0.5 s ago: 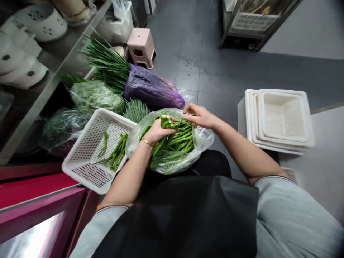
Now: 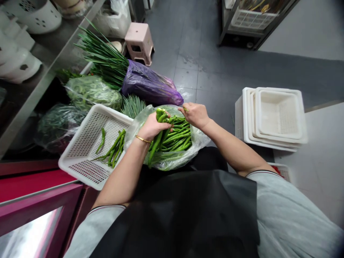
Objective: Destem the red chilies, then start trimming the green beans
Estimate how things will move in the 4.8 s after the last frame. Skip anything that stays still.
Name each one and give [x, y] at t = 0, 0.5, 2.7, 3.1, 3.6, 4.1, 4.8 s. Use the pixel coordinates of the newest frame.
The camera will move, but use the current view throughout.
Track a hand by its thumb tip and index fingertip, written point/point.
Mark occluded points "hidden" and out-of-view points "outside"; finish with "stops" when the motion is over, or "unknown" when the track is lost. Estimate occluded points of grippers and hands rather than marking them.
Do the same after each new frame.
bunch of long green chilies: [159, 128] [163, 125] hidden [105, 139] [119, 135] stops
right hand: [177, 115]/[182, 113] [176, 123]/[182, 123] [122, 132]/[112, 117] [152, 135]/[145, 128] [172, 121]/[170, 118] [185, 125]/[184, 125] [185, 131]/[187, 130]

